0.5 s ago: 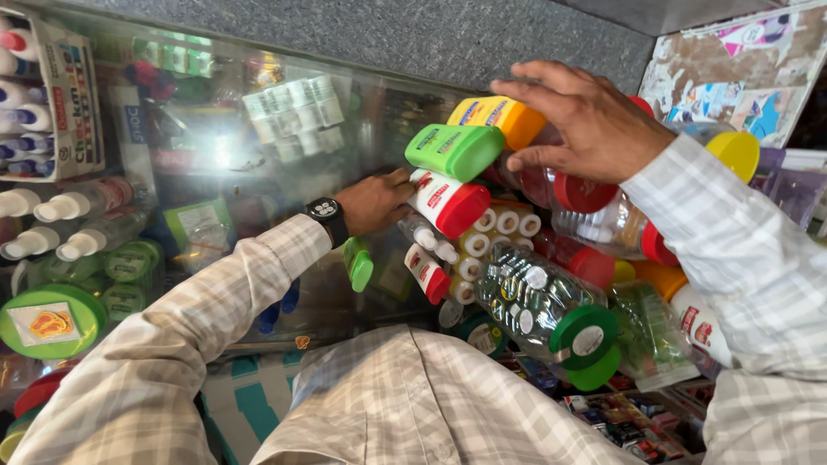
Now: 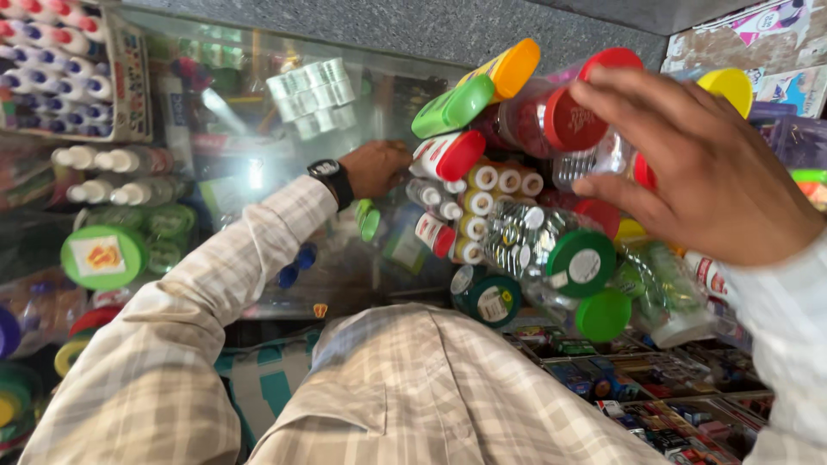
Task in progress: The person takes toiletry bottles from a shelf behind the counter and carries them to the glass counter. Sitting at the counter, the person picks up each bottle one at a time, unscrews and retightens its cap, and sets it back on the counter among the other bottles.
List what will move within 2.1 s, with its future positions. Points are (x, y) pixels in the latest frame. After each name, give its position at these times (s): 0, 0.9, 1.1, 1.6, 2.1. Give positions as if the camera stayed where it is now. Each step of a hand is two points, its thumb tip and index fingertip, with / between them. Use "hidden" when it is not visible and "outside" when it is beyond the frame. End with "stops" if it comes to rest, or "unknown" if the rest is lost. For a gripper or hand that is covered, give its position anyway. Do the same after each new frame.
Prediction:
small clear pink bottle with white cap: (443, 208) (431, 209) (430, 208) (436, 248) (443, 263)
left hand: (406, 177)/(420, 165) (338, 371)/(336, 356) (342, 362)/(339, 347) (371, 334)/(377, 311) (441, 334)/(447, 304)
right hand: (587, 194)/(587, 92) (419, 212)/(434, 202) (414, 211)/(428, 199) (450, 303)/(456, 290) (468, 320)/(468, 280)

